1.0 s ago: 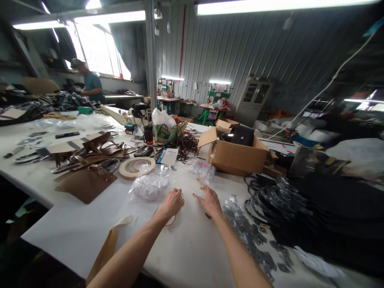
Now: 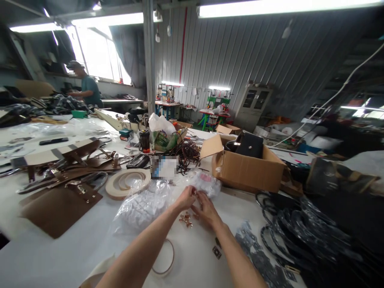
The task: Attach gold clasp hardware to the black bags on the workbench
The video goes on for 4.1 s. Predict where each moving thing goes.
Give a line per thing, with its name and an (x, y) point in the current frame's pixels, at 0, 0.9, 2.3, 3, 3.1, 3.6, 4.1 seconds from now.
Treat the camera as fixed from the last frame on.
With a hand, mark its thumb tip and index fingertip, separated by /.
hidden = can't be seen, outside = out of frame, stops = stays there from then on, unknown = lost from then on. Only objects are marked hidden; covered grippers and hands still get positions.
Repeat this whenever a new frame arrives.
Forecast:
left hand: (193, 199)/(197, 190) (173, 256)/(173, 239) outside outside outside (180, 264)/(169, 241) (178, 247)/(178, 242)
right hand: (192, 206)/(195, 192) (216, 280)/(213, 253) outside outside outside outside outside

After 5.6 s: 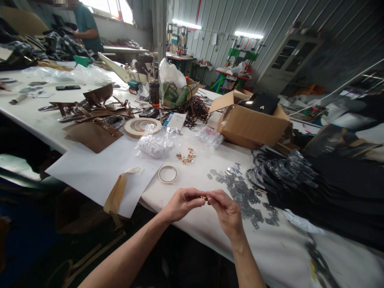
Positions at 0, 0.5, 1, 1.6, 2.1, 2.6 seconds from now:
gold clasp: (205, 198) (210, 200) (220, 203) (224, 210) (226, 218) (230, 224)
left hand: (206, 204)/(210, 197) (212, 206)/(213, 198) (221, 214)/(220, 199) (218, 209)/(222, 202) (226, 223)/(234, 211) (220, 228)/(237, 219)
right hand: (211, 200)/(207, 196) (214, 201)/(210, 196) (220, 200)/(216, 200) (224, 214)/(219, 214) (226, 226)/(230, 216) (233, 232)/(234, 230)

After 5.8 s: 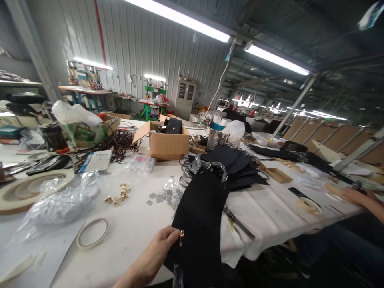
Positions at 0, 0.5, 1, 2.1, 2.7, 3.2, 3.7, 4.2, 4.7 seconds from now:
black bag panel with handle: (199, 224) (213, 232) (186, 261) (150, 280) (151, 274) (154, 269) (152, 268) stops
gold clasp: (181, 236) outside hidden (151, 231) (149, 231) (149, 231) (149, 230) (147, 232) (145, 233)
left hand: (183, 229)/(183, 242) outside outside (136, 250)/(136, 236) (123, 262)/(113, 248) (137, 247)/(130, 242) (137, 241)/(136, 240) stops

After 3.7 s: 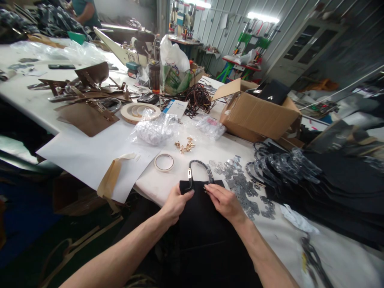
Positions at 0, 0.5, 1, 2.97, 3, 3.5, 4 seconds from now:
black bag panel with handle: (205, 222) (204, 221) (203, 220) (195, 198) (194, 200) (197, 220) (204, 220)
gold clasp: hidden hidden hidden (176, 144) (176, 145) (195, 163) (187, 185)
left hand: (198, 191)/(194, 189) (197, 190)/(192, 188) (197, 190)/(192, 188) (183, 185)/(181, 180) (183, 185)/(182, 180) (182, 179)/(182, 177) (181, 179)/(181, 177)
right hand: (210, 193)/(203, 186) (207, 192)/(200, 188) (206, 191)/(198, 187) (182, 153)/(179, 152) (182, 153)/(179, 152) (195, 164)/(198, 164) (189, 187)/(190, 187)

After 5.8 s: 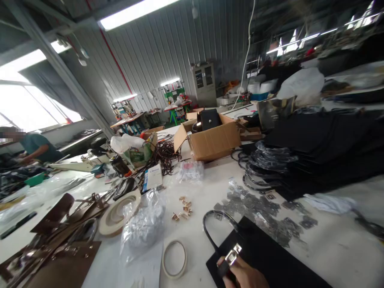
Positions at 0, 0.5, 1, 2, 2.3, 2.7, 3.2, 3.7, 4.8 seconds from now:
black bag panel with handle: hidden (259, 260) outside outside outside outside stops
gold clasp: hidden hidden hidden hidden hidden hidden (188, 209) (257, 264) outside

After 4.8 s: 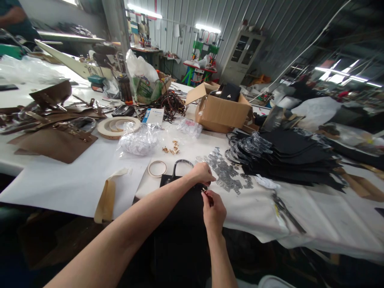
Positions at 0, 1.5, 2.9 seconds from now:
left hand: (215, 180)/(211, 181) (197, 195)/(188, 178) (197, 195)/(189, 179)

